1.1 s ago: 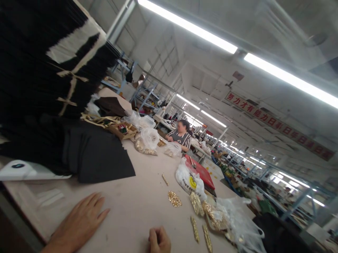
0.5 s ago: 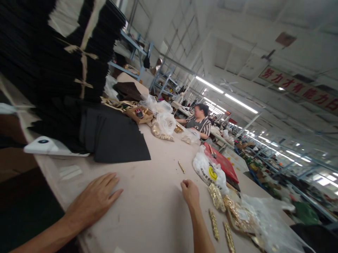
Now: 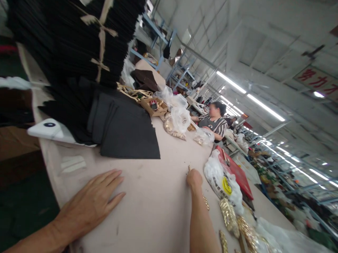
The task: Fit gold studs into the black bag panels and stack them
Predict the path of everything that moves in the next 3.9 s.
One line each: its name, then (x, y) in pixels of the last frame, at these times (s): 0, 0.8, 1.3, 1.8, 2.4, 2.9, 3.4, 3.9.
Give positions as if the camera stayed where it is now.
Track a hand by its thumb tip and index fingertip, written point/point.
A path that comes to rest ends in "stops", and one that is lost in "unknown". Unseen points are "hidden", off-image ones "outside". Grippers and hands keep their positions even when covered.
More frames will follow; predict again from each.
strip of gold studs: (189, 169) (46, 214) (8, 181) (34, 190) outside outside outside hidden
black bag panel: (132, 135) (132, 135) (127, 139) (122, 158) (99, 192) stops
left hand: (124, 195)/(124, 179) (90, 182)/(105, 187) (47, 172)/(72, 176) (56, 184)/(77, 190) (40, 239)/(55, 234) outside outside outside
right hand: (189, 170)/(189, 175) (117, 204)/(111, 213) (119, 141)/(127, 137) (107, 155)/(117, 150) (56, 238)/(47, 230) outside outside outside/(45, 251)

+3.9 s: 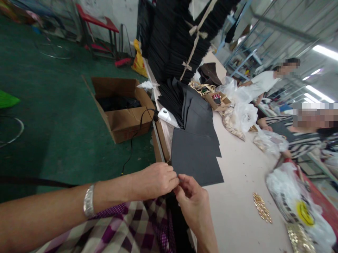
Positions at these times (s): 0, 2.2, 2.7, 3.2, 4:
strip of gold studs: hidden hidden (203, 222) (197, 222) (205, 231)
black bag panel: (195, 159) (221, 168) (223, 210) (220, 209) (220, 207)
right hand: (176, 187)/(177, 178) (218, 163)/(221, 160) (259, 224)/(256, 216) (271, 220)/(266, 218) (221, 214)/(218, 217)

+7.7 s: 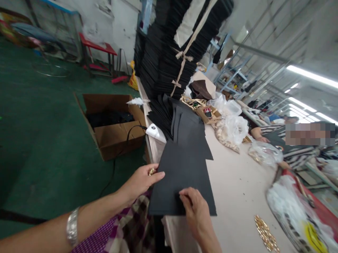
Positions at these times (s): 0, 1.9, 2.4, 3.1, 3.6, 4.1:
strip of gold studs: (152, 171) (144, 202) outside outside hidden hidden
black bag panel: (182, 179) (178, 211) outside outside outside outside
left hand: (168, 175)/(167, 172) (163, 202)/(160, 218) (208, 248)/outside outside unknown
right hand: (183, 195)/(179, 198) (172, 201)/(176, 204) unknown

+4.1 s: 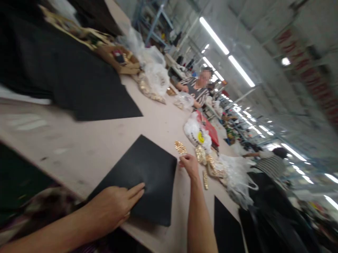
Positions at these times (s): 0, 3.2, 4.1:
black bag panel: (142, 181) (198, 218) (198, 218)
left hand: (117, 210)/(142, 196) (132, 224)/(130, 231) (92, 212)/(95, 217)
right hand: (178, 155)/(178, 161) (218, 228)/(218, 220) (103, 217)/(91, 224)

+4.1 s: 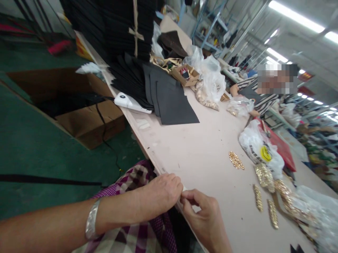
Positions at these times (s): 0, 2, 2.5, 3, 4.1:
black bag panel: (175, 102) (171, 157) (177, 150) (207, 190) (203, 188)
right hand: (185, 199)/(179, 201) (167, 152)/(167, 154) (184, 151)/(191, 145) unknown

